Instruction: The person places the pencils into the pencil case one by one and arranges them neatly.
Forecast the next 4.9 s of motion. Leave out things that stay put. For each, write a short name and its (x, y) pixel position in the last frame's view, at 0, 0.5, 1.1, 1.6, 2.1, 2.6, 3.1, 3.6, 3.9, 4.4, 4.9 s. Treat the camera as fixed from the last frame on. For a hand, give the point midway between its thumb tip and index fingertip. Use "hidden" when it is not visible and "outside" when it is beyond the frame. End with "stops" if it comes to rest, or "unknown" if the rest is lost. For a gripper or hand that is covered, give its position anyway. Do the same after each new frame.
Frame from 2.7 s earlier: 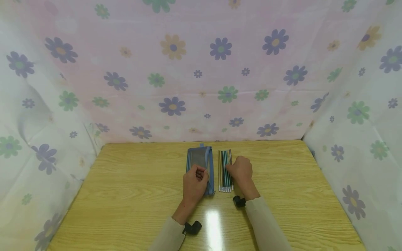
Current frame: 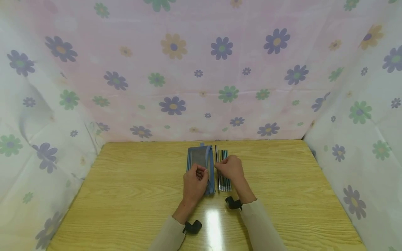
right hand: (214, 168) (210, 168) (207, 168) (207, 167) (214, 168) (219, 167) (223, 168) stops

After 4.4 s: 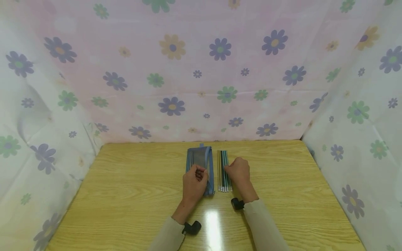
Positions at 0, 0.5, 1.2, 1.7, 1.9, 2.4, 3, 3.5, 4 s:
teal striped pencil: (229, 170) (230, 170) (230, 169) (230, 170) (230, 170) (228, 171) (225, 171) (222, 171) (218, 171)
right hand: (226, 170) (225, 169) (225, 169) (226, 170) (226, 170) (223, 170) (220, 170) (219, 170) (214, 170)

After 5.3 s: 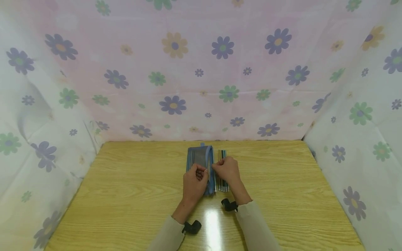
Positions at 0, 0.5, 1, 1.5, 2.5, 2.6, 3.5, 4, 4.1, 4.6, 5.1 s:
right hand: (210, 168) (208, 166) (207, 167) (206, 166) (215, 168) (216, 168) (222, 168) (223, 170) stops

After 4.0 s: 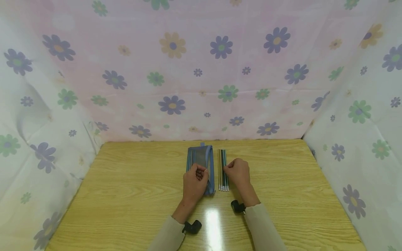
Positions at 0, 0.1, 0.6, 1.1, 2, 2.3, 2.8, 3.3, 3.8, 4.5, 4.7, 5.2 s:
teal striped pencil: (227, 169) (227, 169) (228, 170) (228, 170) (228, 170) (229, 170) (227, 170) (221, 170) (217, 171) (213, 171) stops
right hand: (222, 170) (222, 170) (224, 172) (225, 171) (224, 171) (224, 171) (222, 172) (219, 171) (214, 172) (209, 169) stops

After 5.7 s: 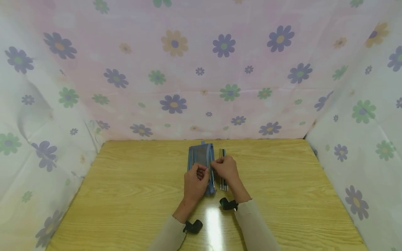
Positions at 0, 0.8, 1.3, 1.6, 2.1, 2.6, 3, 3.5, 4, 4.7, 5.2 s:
right hand: (208, 164) (207, 166) (207, 166) (207, 165) (217, 165) (222, 167) stops

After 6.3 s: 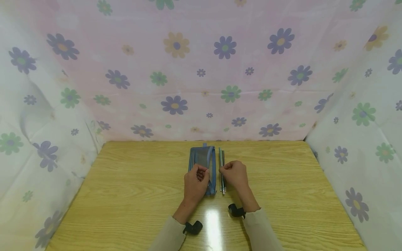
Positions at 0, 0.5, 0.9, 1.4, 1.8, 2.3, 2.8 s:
dark green striped pencil: (222, 172) (217, 172) (216, 172) (215, 172) stops
right hand: (218, 171) (214, 170) (213, 168) (212, 168) stops

